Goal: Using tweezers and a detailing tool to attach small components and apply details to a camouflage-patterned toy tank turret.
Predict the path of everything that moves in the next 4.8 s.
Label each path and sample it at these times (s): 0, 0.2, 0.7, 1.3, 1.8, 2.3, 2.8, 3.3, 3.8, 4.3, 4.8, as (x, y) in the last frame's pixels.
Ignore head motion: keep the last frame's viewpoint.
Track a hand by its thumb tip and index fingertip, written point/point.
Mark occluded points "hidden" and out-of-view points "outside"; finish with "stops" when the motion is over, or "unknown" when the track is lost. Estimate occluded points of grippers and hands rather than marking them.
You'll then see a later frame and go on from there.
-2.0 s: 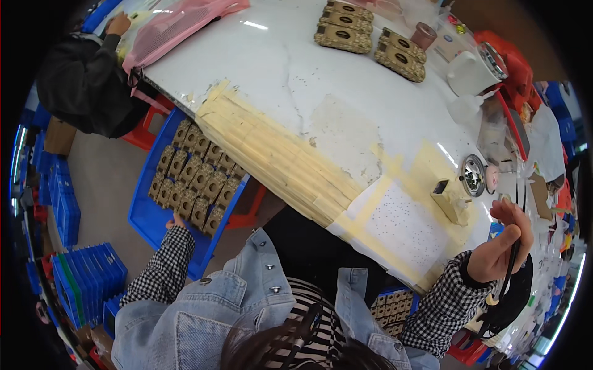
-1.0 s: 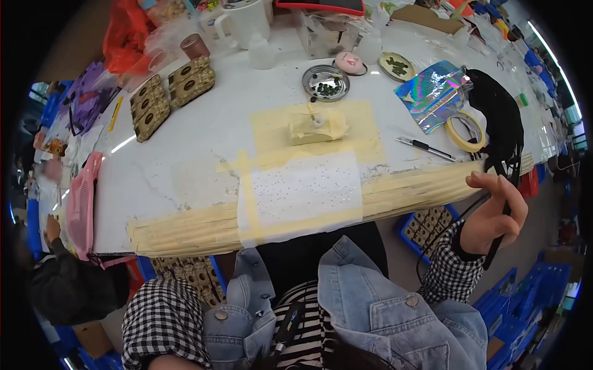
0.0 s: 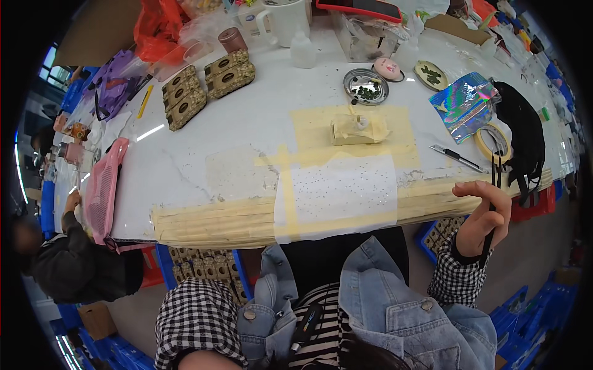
black tweezers: (492, 213) (453, 219) (396, 254) (408, 245) (404, 243) (403, 245) (406, 247) (402, 247) (400, 246) (408, 249) (400, 246)
black and silver craft knife: (457, 157) (457, 157) (457, 157) (470, 159) (447, 213) (443, 213) (452, 214) (442, 215) (442, 214) (454, 213) (447, 220)
left hand: outside outside (397, 257)/(404, 275) (401, 242)/(412, 264) (398, 242)/(403, 262) (397, 243)/(401, 264) (406, 258)/(418, 249) (407, 267)/(413, 250) (407, 267)/(411, 251) (403, 244)/(417, 262) (399, 243)/(413, 252)
right hand: (501, 221)/(477, 181) (436, 204)/(439, 193) (427, 246)/(425, 221) (467, 167)/(466, 150) (445, 229)/(436, 209) (443, 228)/(432, 208) (452, 227)/(441, 208) (440, 229)/(431, 210) (442, 228)/(433, 208) (446, 226)/(442, 205) (444, 233)/(437, 214)

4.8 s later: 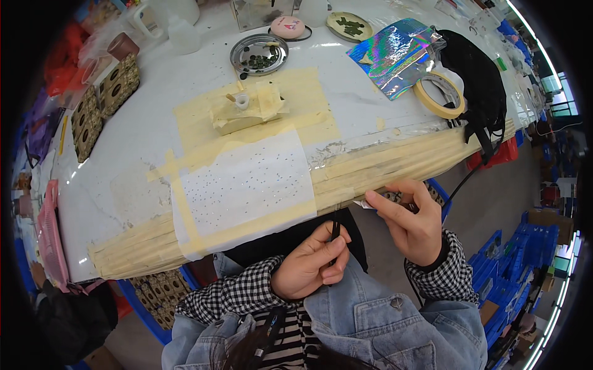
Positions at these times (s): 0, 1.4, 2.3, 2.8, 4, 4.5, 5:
black tweezers: (335, 236) (332, 233) (329, 235) (338, 259) (419, 116) (345, 84) (293, 52)
black and silver craft knife: (388, 197) (371, 196) (376, 195) (400, 105) (376, 88) stops
camouflage toy tank shell: (88, 140) (88, 140) (88, 140) (88, 140) (88, 140) (92, 141) (127, 75)
left hand: (332, 232)/(351, 241) (331, 221)/(338, 242) (326, 215)/(334, 235) (338, 255)/(339, 272) (90, 182)/(81, 167) (95, 153)/(87, 146) (121, 103)/(119, 59)
right hand: (388, 211)/(372, 192) (378, 212)/(358, 193) (380, 210)/(358, 192) (405, 112)/(389, 89) (418, 235)/(399, 103) (290, 66)/(306, 53) (240, 40)/(234, 24)

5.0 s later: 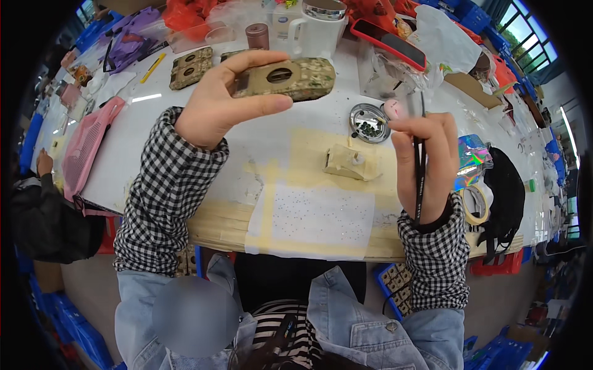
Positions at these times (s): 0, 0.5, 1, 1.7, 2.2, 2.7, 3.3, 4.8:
black tweezers: (420, 162) (396, 172) (382, 176) (393, 179) (386, 182) (389, 180) (390, 179) (364, 201)
camouflage toy tank shell: (283, 80) (280, 114) (288, 132) (312, 161) (313, 161) (314, 160) (301, 142) hidden
left hand: (281, 105)/(285, 62) (257, 111)/(269, 82) (260, 103)/(295, 104) (295, 135)/(311, 119) (295, 136)/(311, 121) (293, 134)/(313, 121) (278, 116)/(299, 106) unknown
right hand: (393, 132)/(399, 123) (369, 162)/(378, 144) (363, 163)/(370, 151) (354, 172)/(358, 158) (347, 168)/(354, 160) (356, 165)/(359, 157) (370, 160)/(377, 146) (340, 204)/(334, 200)

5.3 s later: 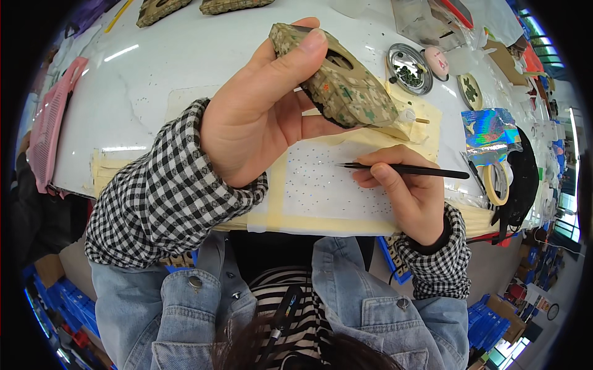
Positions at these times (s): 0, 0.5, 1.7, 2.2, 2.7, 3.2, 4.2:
black tweezers: (405, 169) (404, 169) (404, 168) (404, 168) (382, 233) (379, 232) (385, 219)
right hand: (375, 169)/(365, 163) (374, 169)/(365, 163) (376, 168)/(365, 162) (375, 167)/(365, 162) (352, 228)/(358, 201) (346, 229)/(350, 201) (355, 218)/(355, 196)

